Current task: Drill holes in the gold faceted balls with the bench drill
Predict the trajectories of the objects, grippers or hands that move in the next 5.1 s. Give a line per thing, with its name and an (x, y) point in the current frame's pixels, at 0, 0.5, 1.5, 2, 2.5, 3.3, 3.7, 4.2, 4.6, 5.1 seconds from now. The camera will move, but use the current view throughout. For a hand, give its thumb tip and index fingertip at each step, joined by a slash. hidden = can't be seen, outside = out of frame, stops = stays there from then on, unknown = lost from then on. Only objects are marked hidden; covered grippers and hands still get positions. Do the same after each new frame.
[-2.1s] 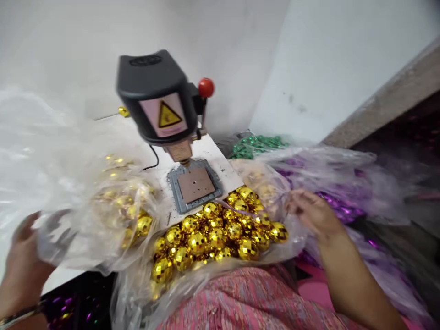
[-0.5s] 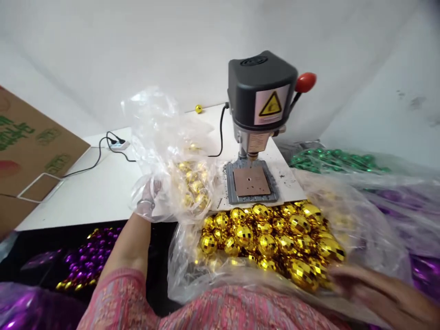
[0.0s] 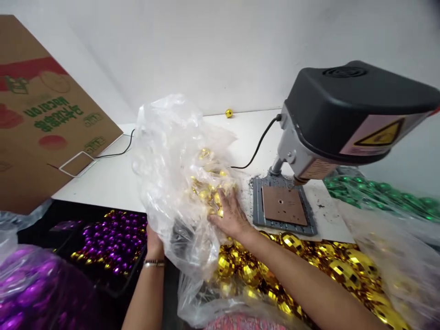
clear plastic bag: (182, 179) (182, 162) (176, 167) (169, 161) (168, 167) stops
gold faceted ball: hidden hidden hidden (196, 196) (196, 196) (195, 193) (203, 191) (275, 196) (284, 195) (291, 198)
right hand: (210, 217)/(218, 189) (227, 180)/(230, 166) (229, 182)/(221, 171) (225, 216)/(222, 201) (225, 194)/(222, 186) (235, 235)/(227, 232) (285, 248)/(275, 244) (351, 273)/(338, 264) (390, 301)/(377, 290) (424, 301)/(401, 286)

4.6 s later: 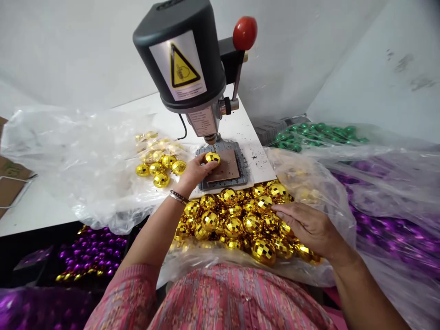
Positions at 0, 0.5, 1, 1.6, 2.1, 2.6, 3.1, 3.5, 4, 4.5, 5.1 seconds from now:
drill lever with red knob: (242, 49) (242, 49) (242, 49) (253, 114) (248, 128) (248, 82) (253, 81) (247, 86) (240, 69) (241, 73) (243, 93)
gold faceted ball: (179, 168) (179, 168) (179, 168) (179, 168) (179, 168) (179, 168) (178, 168) (186, 165) (211, 158) (216, 158) (220, 160)
left hand: (217, 162)/(215, 158) (224, 168)/(218, 152) (224, 167)/(218, 152) (224, 167)/(222, 156) (225, 168)/(220, 154) (223, 171)/(219, 160) (178, 167)/(176, 158) (191, 168)/(186, 161) (214, 157)/(208, 152) (218, 160)/(213, 153) (223, 166)/(214, 151)
right hand: (281, 212)/(271, 209) (295, 204)/(283, 200) (256, 2)/(248, 38) (246, 95)/(249, 109) (249, 130)/(241, 120) (252, 39)/(238, 51) (255, 32)/(241, 46) (245, 38)/(237, 51) (238, 17)/(245, 35) (238, 12)/(243, 34) (245, 56)/(238, 80)

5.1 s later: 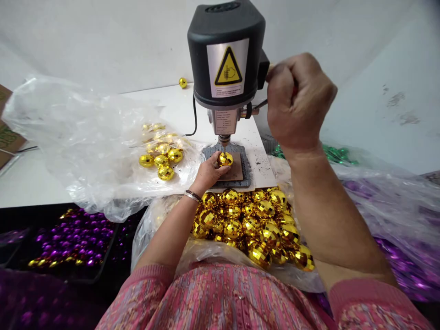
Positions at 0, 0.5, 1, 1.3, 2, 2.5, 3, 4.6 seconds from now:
drill lever with red knob: (269, 100) (265, 134) (267, 128) (276, 93) (272, 102) (272, 103) (272, 93) (272, 91)
gold faceted ball: (225, 160) (225, 160) (226, 160) (225, 177) hidden hidden hidden hidden
gold faceted ball: (166, 172) (166, 172) (166, 172) (166, 172) (169, 169) (192, 168) (214, 166) (225, 159)
left hand: (228, 167)/(221, 151) (229, 167)/(222, 152) (230, 168)/(225, 155) (229, 185)/(227, 173) (175, 170)/(164, 167) (186, 165)/(191, 160) (218, 169)/(213, 153) (230, 165)/(224, 151)
right hand: (282, 67)/(268, 87) (266, 135)/(255, 114) (274, 124)/(258, 110) (296, 47)/(263, 60) (293, 64)/(263, 71) (288, 67)/(263, 73) (282, 50)/(262, 74) (280, 54)/(261, 63)

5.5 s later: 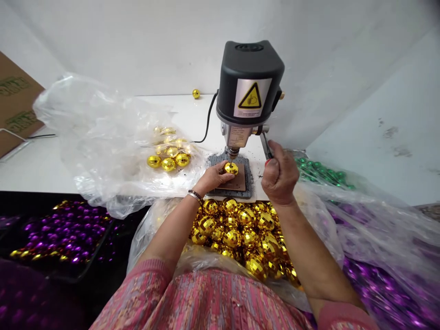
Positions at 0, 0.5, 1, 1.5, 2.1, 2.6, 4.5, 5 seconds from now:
drill lever with red knob: (267, 154) (286, 114) (287, 118) (285, 121) (285, 121) (286, 120) (286, 111) (288, 112)
gold faceted ball: (231, 169) (224, 177) (195, 206) hidden hidden hidden hidden hidden
gold faceted ball: (183, 159) (183, 159) (183, 159) (185, 159) (211, 165) (224, 167) (223, 172) hidden
gold faceted ball: (173, 151) (173, 151) (173, 151) (173, 151) (173, 151) (173, 151) (173, 151) (183, 159)
left hand: (235, 175)/(234, 166) (228, 186)/(226, 170) (193, 212)/(200, 192) (186, 163)/(185, 156) (212, 164)/(213, 155) (230, 172)/(224, 160) (228, 182)/(226, 170) (180, 166)/(184, 158)
right hand: (273, 161)/(268, 139) (305, 81)/(279, 83) (306, 88)/(281, 87) (308, 95)/(276, 95) (305, 94)/(279, 91) (308, 94)/(279, 93) (302, 85)/(277, 83) (300, 85)/(276, 80)

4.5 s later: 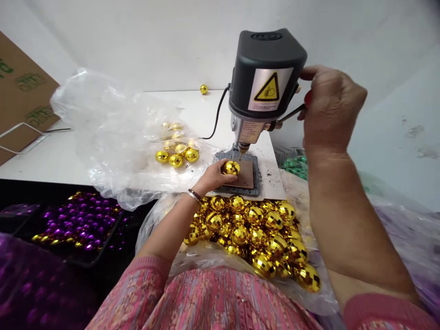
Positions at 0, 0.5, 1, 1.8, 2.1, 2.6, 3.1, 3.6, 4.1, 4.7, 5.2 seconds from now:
drill lever with red knob: (304, 105) (306, 105) (305, 106) (304, 107) (305, 108) (295, 143) (289, 142) (305, 108) (306, 110) (301, 113) (302, 115)
gold faceted ball: (191, 155) (191, 155) (199, 163) (232, 164) (236, 166) (238, 166) (239, 166) hidden hidden hidden hidden
gold faceted ball: (176, 160) (176, 160) (176, 160) (176, 160) (176, 160) (176, 160) (176, 160) (176, 160) (179, 160) (217, 162) (231, 162)
left hand: (235, 179)/(233, 166) (188, 161)/(191, 154) (202, 168)/(198, 156) (236, 172)/(232, 157) (238, 175)/(239, 158) (239, 176)/(239, 157) (241, 177)/(240, 159) (220, 201)/(226, 187) (182, 165)/(179, 154) (219, 159)/(220, 153) (235, 169)/(231, 155)
right hand: (324, 75)/(295, 73) (322, 75)/(294, 71) (321, 78)/(293, 75) (332, 72)/(295, 84) (330, 77)/(292, 85) (292, 143)/(282, 116) (294, 140)/(281, 121) (312, 79)/(289, 79) (317, 82)/(290, 81) (317, 85)/(290, 89) (324, 88)/(289, 94)

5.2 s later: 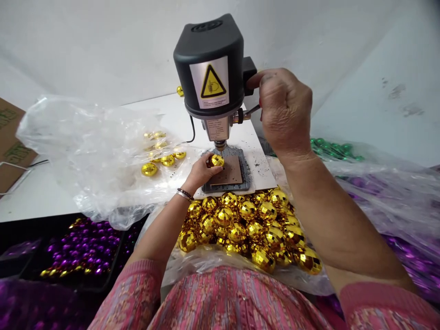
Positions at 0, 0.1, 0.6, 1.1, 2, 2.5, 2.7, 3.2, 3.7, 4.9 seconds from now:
drill lever with red knob: (260, 105) (260, 106) (260, 113) (260, 135) (263, 97) (263, 103) (265, 105) (261, 107) (261, 108) (259, 141)
gold faceted ball: (217, 161) (219, 162) (224, 163) (224, 164) (211, 177) hidden hidden hidden hidden hidden
gold faceted ball: (168, 160) (168, 160) (168, 160) (168, 160) (168, 160) (168, 160) (168, 161) (180, 167) (217, 164) (224, 165)
left hand: (221, 168)/(215, 154) (222, 169)/(217, 155) (227, 173)/(225, 155) (227, 174)/(224, 154) (211, 190)/(214, 171) (172, 183)/(177, 177) (167, 165)/(166, 162) (185, 173)/(185, 166) (220, 164)/(219, 160) (228, 171)/(223, 157)
right hand: (269, 74)/(244, 86) (269, 76)/(245, 88) (261, 92)/(243, 95) (257, 139)/(260, 95) (264, 65)/(247, 61) (268, 69)/(246, 68) (270, 79)/(247, 74) (264, 76)/(250, 81) (262, 81)/(246, 89) (258, 141)/(249, 114)

